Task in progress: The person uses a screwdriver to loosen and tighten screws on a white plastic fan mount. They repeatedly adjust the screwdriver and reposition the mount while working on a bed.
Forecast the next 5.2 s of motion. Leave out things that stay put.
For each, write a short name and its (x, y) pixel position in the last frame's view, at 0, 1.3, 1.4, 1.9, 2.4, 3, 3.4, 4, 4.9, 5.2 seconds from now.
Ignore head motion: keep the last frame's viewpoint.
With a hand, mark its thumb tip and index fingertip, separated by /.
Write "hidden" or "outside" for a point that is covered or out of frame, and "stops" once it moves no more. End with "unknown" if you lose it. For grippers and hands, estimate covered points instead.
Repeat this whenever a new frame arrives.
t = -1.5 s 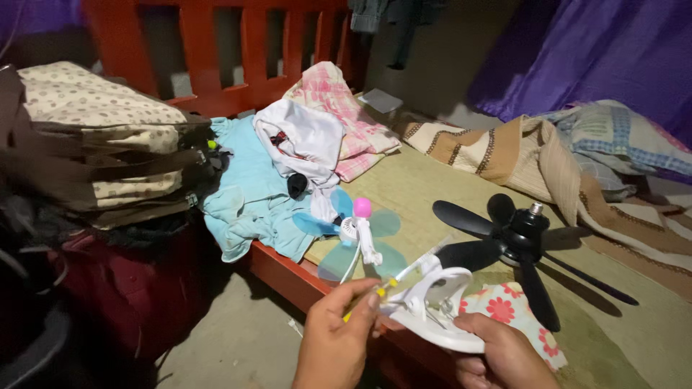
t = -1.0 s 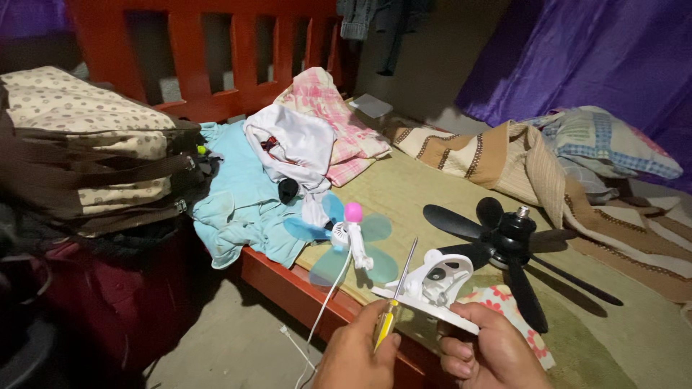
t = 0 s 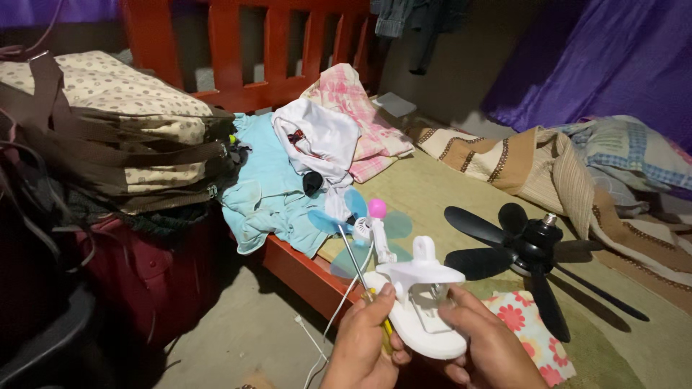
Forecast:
white plastic fan clip mount: (419, 297) (399, 298) (400, 298) (399, 298) (403, 294) (407, 298) (409, 306) (409, 312) (386, 265) (390, 265)
yellow-handled screwdriver: (370, 294) (347, 289) (348, 290) (346, 289) (351, 288) (358, 294) (365, 300) (370, 300) (350, 296) (358, 298)
left hand: (388, 287)/(399, 293) (364, 283)/(389, 270) (361, 284)/(388, 275) (361, 283)/(389, 270) (367, 282)/(388, 272) (381, 289)/(386, 279) (390, 297)/(395, 291) (400, 301)/(403, 300) (373, 280)/(366, 271) (386, 283)/(372, 269)
right hand: (443, 306)/(434, 284) (469, 333)/(457, 317) (468, 329)/(456, 318) (470, 319)/(455, 311) (482, 301)/(476, 293) (460, 294)/(466, 300) (439, 275)/(450, 275) (417, 279)/(427, 281) (408, 294)/(414, 282) (416, 272)/(410, 276)

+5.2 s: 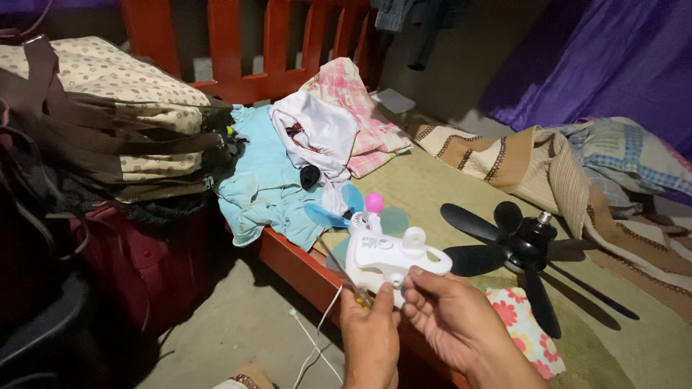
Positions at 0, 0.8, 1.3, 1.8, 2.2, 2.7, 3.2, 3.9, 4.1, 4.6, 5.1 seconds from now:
white plastic fan clip mount: (391, 263) (404, 270) (396, 265) (399, 270) (401, 272) (399, 272) (401, 270) (405, 270) (406, 270) (401, 269) (400, 269)
yellow-handled screwdriver: (358, 295) (351, 285) (345, 287) (351, 295) stops
left hand: (388, 281)/(373, 266) (372, 271)/(385, 270) (370, 279)/(378, 278) (375, 285)/(382, 281) (378, 286)/(386, 285) stops
right hand: (418, 271)/(411, 274) (434, 274)/(428, 274) (420, 279)/(427, 287) (418, 286)/(423, 281) (418, 293)/(425, 284) (419, 296)/(421, 285) (423, 290)/(430, 283) (426, 289)/(429, 280) (426, 289)/(430, 282) (419, 290)/(427, 277) (420, 287)/(426, 285)

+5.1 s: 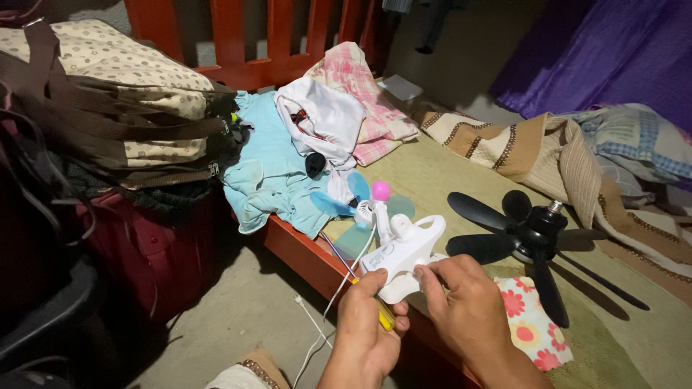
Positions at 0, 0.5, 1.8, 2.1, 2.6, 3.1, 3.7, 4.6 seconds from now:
white plastic fan clip mount: (403, 256) (404, 258) (565, 265) (682, 300) outside outside outside (676, 328)
yellow-handled screwdriver: (355, 280) (356, 280) (480, 284) (599, 379) outside outside outside outside
small metal screw: (418, 267) (420, 270) (580, 283) (684, 315) outside (688, 335) outside (657, 337)
left hand: (381, 271)/(391, 269) (382, 271)/(392, 269) (515, 294)/(517, 307) outside/(612, 366) outside outside outside outside
right hand: (423, 274)/(429, 272) (424, 276)/(430, 270) (643, 268)/(567, 229) outside/(664, 258) outside/(682, 277) outside outside outside/(668, 322)

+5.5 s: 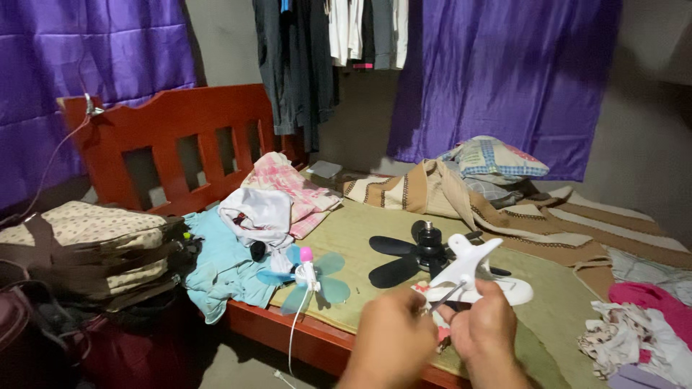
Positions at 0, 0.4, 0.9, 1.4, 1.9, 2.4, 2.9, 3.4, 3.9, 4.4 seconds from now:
yellow-handled screwdriver: (428, 310) (428, 303) (425, 310) (422, 310) (421, 308) (414, 323) (421, 309) (425, 312) (440, 298) (428, 303)
left hand: (425, 318)/(419, 312) (421, 323)/(420, 320) (418, 319)/(420, 317) (415, 314)/(416, 325) (414, 311)/(413, 319) (409, 316)/(413, 322) (413, 314)/(410, 318) (425, 327)/(417, 323) (419, 340)/(418, 321) (423, 340)/(413, 321)

